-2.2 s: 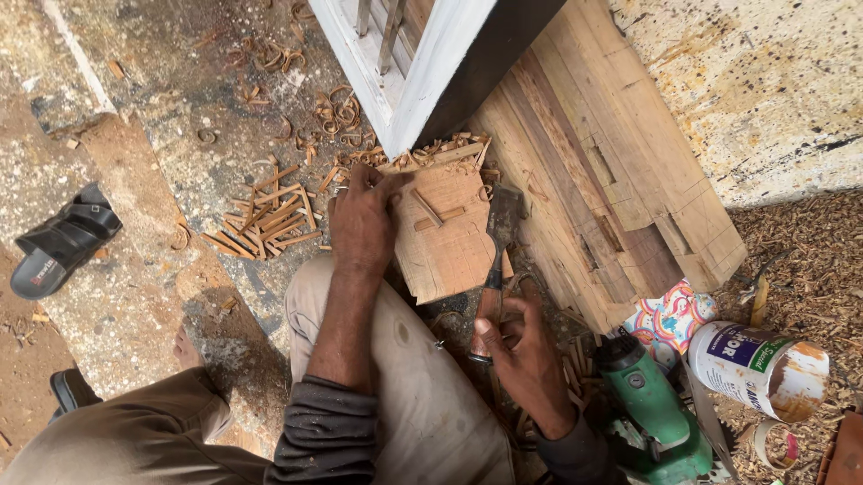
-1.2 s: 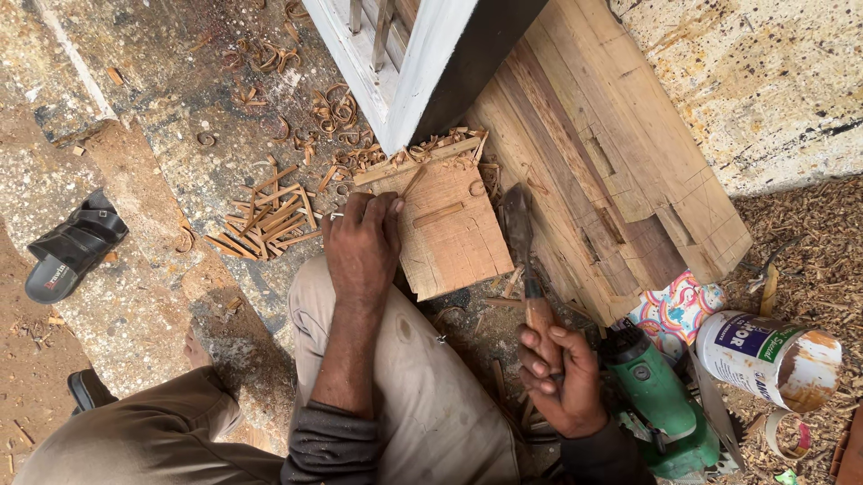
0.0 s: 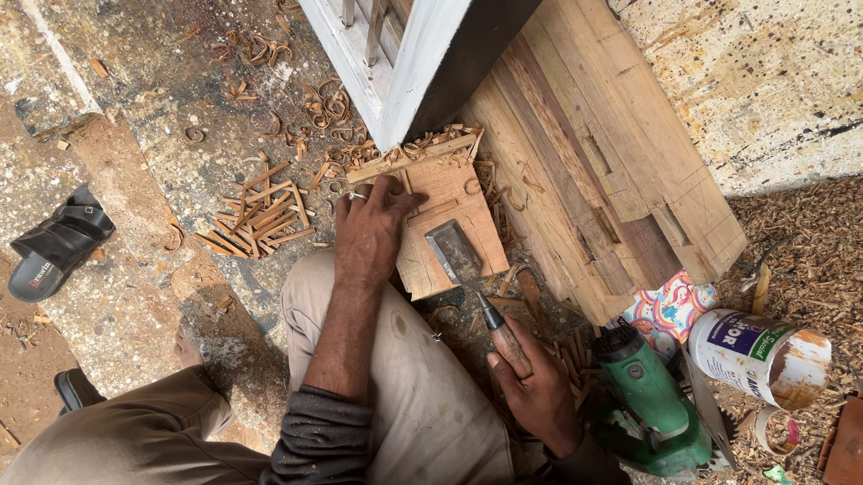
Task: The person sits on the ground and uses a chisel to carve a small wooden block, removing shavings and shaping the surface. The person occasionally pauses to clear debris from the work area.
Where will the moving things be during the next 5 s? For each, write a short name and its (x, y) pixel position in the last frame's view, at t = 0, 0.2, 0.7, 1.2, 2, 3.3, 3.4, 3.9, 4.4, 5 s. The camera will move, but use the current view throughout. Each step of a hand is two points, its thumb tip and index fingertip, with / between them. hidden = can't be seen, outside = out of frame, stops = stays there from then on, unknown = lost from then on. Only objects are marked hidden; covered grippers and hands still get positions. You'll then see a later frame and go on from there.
small wooden peg: (407, 186) (409, 183) (405, 186) (401, 188) (419, 200) (412, 189) stops
left hand: (400, 219)/(422, 201) (401, 210)/(418, 197) (391, 221)/(414, 193) (393, 212)/(412, 197) (407, 209)/(430, 196) (411, 221)/(418, 201) (410, 221)/(418, 202) (403, 232)/(417, 207) (412, 232)/(421, 209) (410, 228)/(422, 209)
right hand: (494, 358)/(507, 317) (485, 351)/(500, 311) (481, 355)/(501, 314) (483, 355)/(502, 316) (477, 355)/(495, 313) (491, 348)/(505, 307) (491, 346)/(503, 306) (490, 348)/(499, 310) (493, 344)/(501, 307) (486, 341)/(498, 304)

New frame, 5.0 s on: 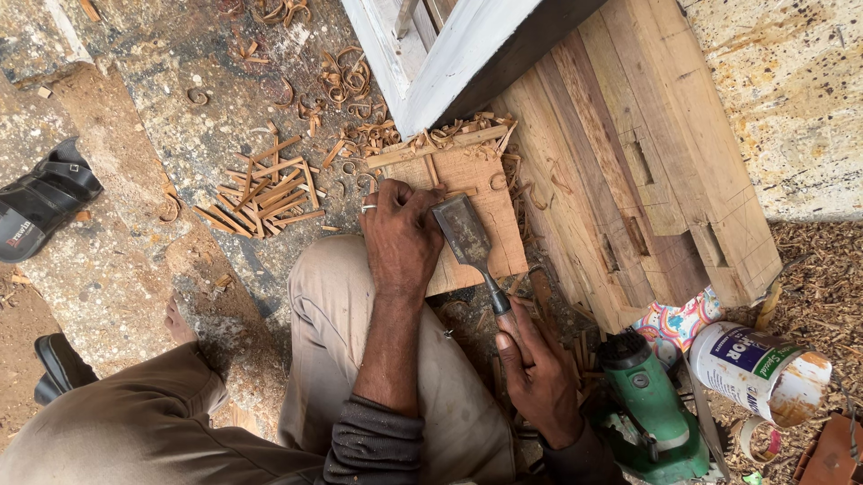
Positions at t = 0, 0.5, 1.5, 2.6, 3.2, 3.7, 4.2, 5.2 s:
wide chisel with wooden handle: (492, 288) (494, 289) (467, 236) (525, 267) (502, 288) (495, 289) (491, 283) (482, 268)
left hand: (426, 214)/(441, 194) (423, 215)/(440, 194) (434, 206)/(440, 194) (444, 202)/(434, 212) (431, 213)/(433, 180) (424, 218)/(435, 181) (424, 215)/(438, 180) (430, 209)/(445, 196)
right hand: (500, 338)/(514, 299) (506, 339)/(518, 300) (472, 283)/(485, 246) (542, 310)/(541, 280) (515, 332)/(524, 297) (508, 336)/(517, 300) (503, 335)/(509, 294) (487, 314)/(498, 275)

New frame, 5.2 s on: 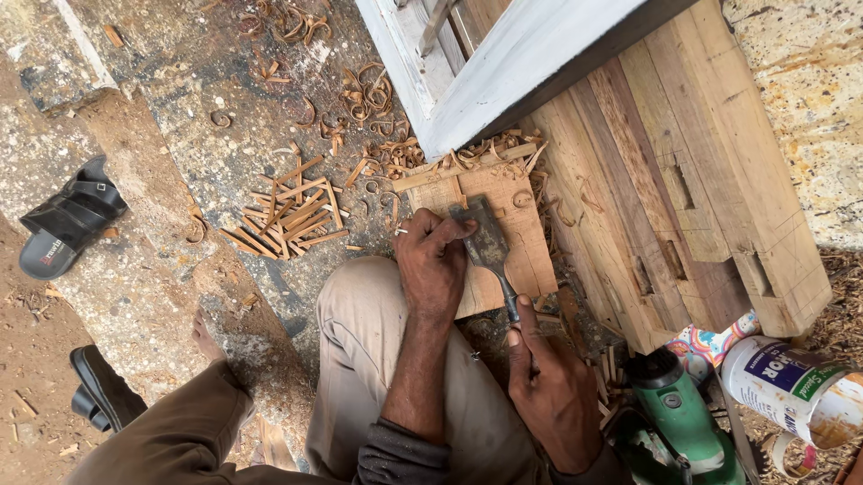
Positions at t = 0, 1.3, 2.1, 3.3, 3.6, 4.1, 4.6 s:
wide chisel with wooden handle: (508, 292) (554, 296) (527, 313) (522, 307) (524, 303) (504, 270) (512, 286)
left hand: (452, 231)/(470, 220) (468, 225)/(458, 225) (444, 239)/(459, 200) (458, 230)/(450, 205) (457, 234)/(469, 223) (465, 231)/(472, 213) (460, 229)/(472, 222)
right hand: (515, 341)/(525, 300) (572, 342)/(568, 302) (542, 358)/(550, 320) (527, 354)/(538, 309) (528, 357)/(539, 311) (509, 317)/(523, 271) (510, 332)/(526, 287)

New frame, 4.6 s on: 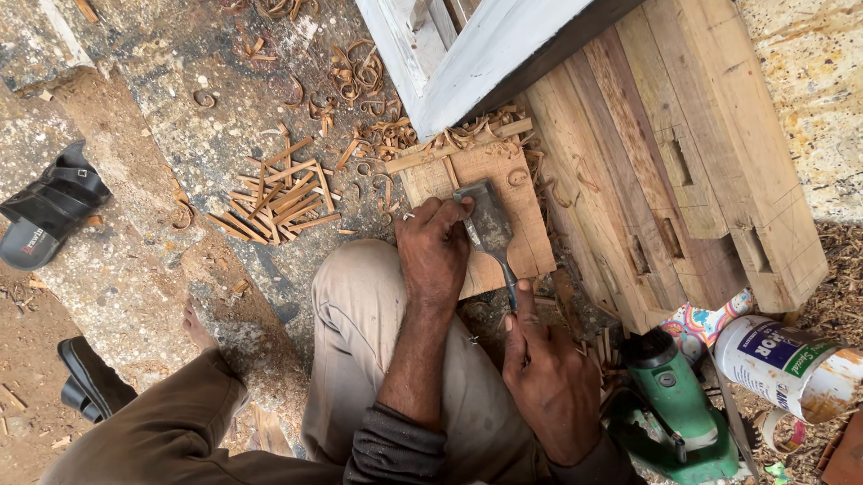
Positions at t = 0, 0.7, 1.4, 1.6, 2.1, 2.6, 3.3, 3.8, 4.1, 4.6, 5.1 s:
wide chisel with wooden handle: (510, 279) (498, 251) (550, 281) (540, 291) (526, 298) (510, 287) (488, 249) (554, 275) (546, 283) (537, 293) (524, 298)
small wooden peg: (452, 175) (453, 182) (454, 189) (452, 182) (451, 182) (449, 181) (450, 189) (451, 194) (450, 195) (450, 189) (452, 186)
left hand: (456, 223)/(468, 215) (457, 223)/(459, 202) (467, 221)/(457, 218) (464, 221)/(455, 194) (450, 225)/(457, 191) (454, 213)/(459, 208) (445, 217)/(440, 192) (466, 216)/(450, 228) (464, 215)/(451, 223) (465, 221)/(455, 195) (442, 229)/(455, 194)
right hand: (509, 325)/(524, 280) (504, 295)/(515, 254) (567, 326)/(573, 289) (560, 341)/(565, 302) (542, 348)/(550, 308) (518, 334)/(529, 294) (494, 287)/(504, 243) (577, 316)/(564, 285) (567, 328)/(562, 295) (555, 342)/(562, 300) (537, 347)/(546, 309)

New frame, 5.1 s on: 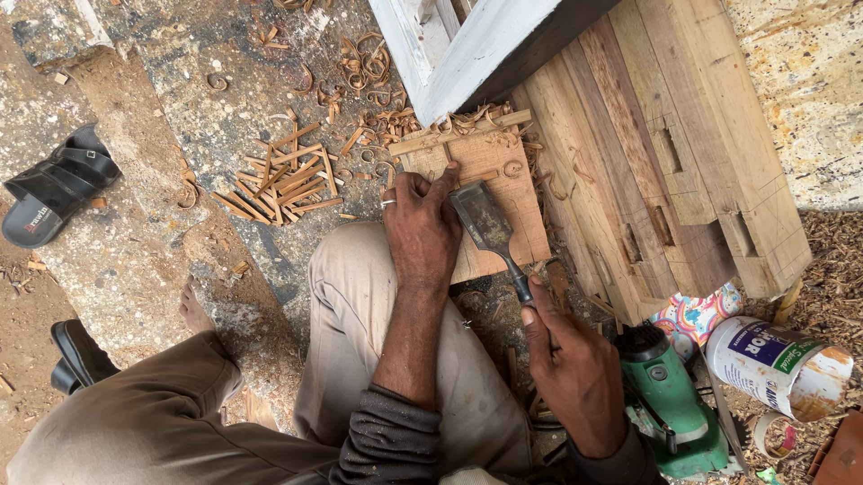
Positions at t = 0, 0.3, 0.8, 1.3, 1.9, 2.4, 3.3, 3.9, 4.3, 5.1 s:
wide chisel with wooden handle: (516, 275) (502, 266) (484, 220) (536, 250) (531, 294) (527, 303) stops
small wooden peg: hidden hidden hidden hidden hidden hidden hidden (583, 325) (549, 293) (567, 332)
left hand: (438, 202)/(452, 167) (437, 199)/(452, 165) (444, 202)/(456, 163) (432, 177)/(428, 173) (288, 196)/(263, 184) (308, 182)/(298, 175) (401, 186)/(391, 185) (512, 285)/(518, 267) (521, 292)/(533, 283) (507, 266)/(511, 248)
right hand: (527, 317)/(537, 282) (509, 313)/(522, 270) (493, 267)/(507, 231) (543, 291)/(540, 258) (512, 347)/(527, 304) (616, 361)/(634, 328) (602, 341)/(610, 324) (608, 332)/(603, 308) (570, 312)/(573, 282) (580, 341)/(582, 335)

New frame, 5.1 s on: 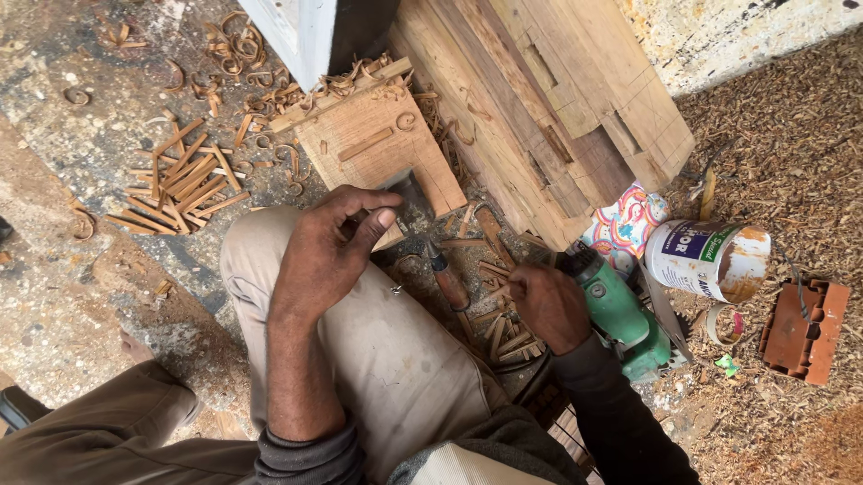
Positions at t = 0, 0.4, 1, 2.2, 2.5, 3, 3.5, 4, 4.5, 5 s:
wide chisel with wooden handle: (433, 252) (433, 252) (433, 252) (441, 215) (427, 193) (435, 177) (432, 201) (437, 210) (420, 240) (421, 246)
small wooden peg: hidden hidden (429, 184) (324, 138) (330, 137) stops
left hand: (393, 216)/(397, 199) (399, 218)/(401, 202) (354, 187)/(320, 144) (349, 175)/(338, 153) (347, 174)/(337, 155) (346, 180)/(345, 159) (355, 174)/(350, 163) (357, 175)/(343, 150) (347, 187)/(345, 148) (346, 189)/(345, 147)
right hand: (510, 277)/(512, 271) (485, 279)/(491, 276) (449, 212)/(451, 190) (453, 251)/(462, 217) (444, 224)/(448, 188) (455, 215)/(462, 179) (449, 238)/(455, 198) (460, 261)/(462, 209) (446, 281)/(448, 244) (445, 284)/(445, 248)

